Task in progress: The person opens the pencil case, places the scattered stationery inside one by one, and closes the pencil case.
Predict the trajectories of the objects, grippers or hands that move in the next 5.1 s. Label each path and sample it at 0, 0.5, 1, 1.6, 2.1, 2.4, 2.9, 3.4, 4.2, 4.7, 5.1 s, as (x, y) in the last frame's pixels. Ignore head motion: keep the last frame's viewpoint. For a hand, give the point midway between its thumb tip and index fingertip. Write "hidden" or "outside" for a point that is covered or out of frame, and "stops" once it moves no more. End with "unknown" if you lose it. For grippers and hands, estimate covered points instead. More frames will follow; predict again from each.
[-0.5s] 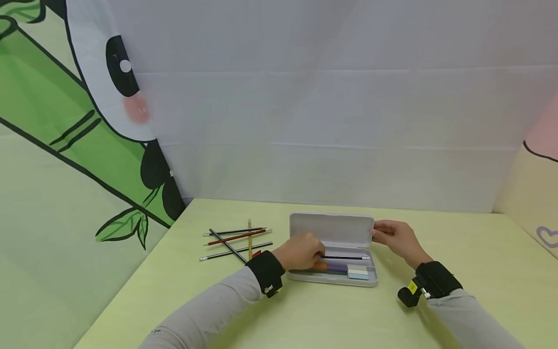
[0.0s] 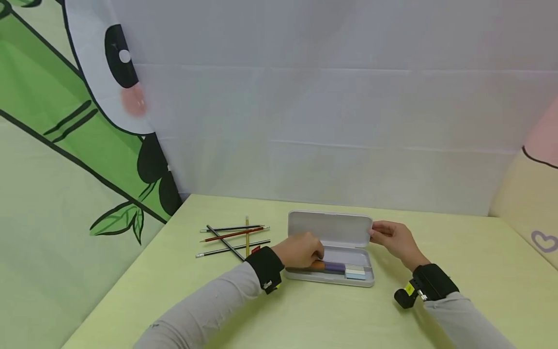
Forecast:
dark pencil with silver end: (327, 260) (317, 263) (317, 263) (317, 263) (317, 263) (317, 263) (317, 263) (317, 263) (317, 263) hidden hidden
red pencil: (234, 235) (234, 235) (234, 235) (238, 235) (250, 226) (254, 220) (265, 220) (287, 227) (331, 250) (333, 266) (331, 267)
left hand: (312, 258) (293, 243) (236, 229) (225, 236) (231, 228) (236, 222) (249, 222) (268, 227) (307, 248) (309, 259) (310, 262)

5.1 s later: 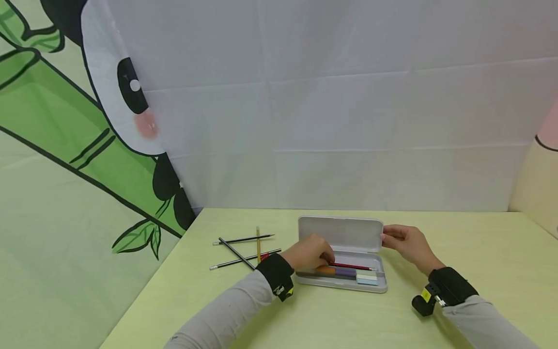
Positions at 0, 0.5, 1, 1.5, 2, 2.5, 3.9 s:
dark pencil with silver end: (239, 256) (239, 256) (239, 256) (239, 256) (237, 260) (239, 262) (255, 221)
left hand: (323, 263) (320, 265) (309, 258) (265, 243) (235, 246) (228, 256) (255, 215)

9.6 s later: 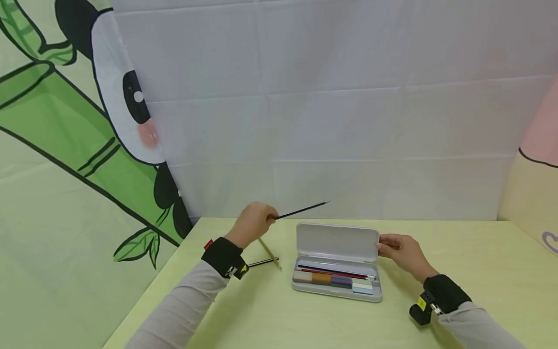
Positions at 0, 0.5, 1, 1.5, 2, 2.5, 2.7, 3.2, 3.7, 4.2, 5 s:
dark blue sharpened pencil: (299, 210) (330, 229) (341, 249) (340, 254) (339, 259) (335, 262) stops
yellow pencil: (269, 251) (269, 251) (269, 251) (269, 251) (269, 251) (269, 251) (269, 251) (269, 251) (282, 248) (284, 226) (306, 217)
left hand: (269, 220) (299, 233) (310, 247) unknown

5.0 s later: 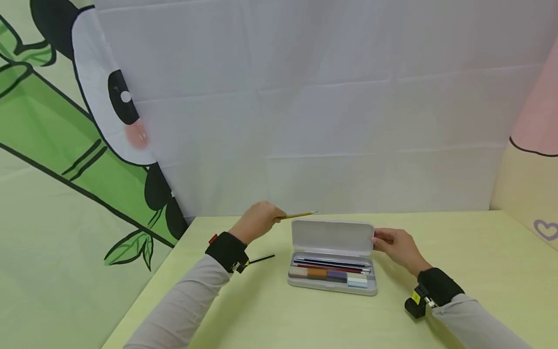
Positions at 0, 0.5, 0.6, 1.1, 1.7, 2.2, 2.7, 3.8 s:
yellow pencil: (296, 215) (317, 228) (323, 234) (340, 256) (340, 262) (331, 260) stops
black and silver striped pencil: (256, 260) (256, 260) (256, 260) (256, 260) (256, 260) (256, 260) (247, 263) (289, 234)
left hand: (275, 220) (297, 230) (301, 236) (316, 255) (316, 253) (275, 244) (232, 264) (269, 236)

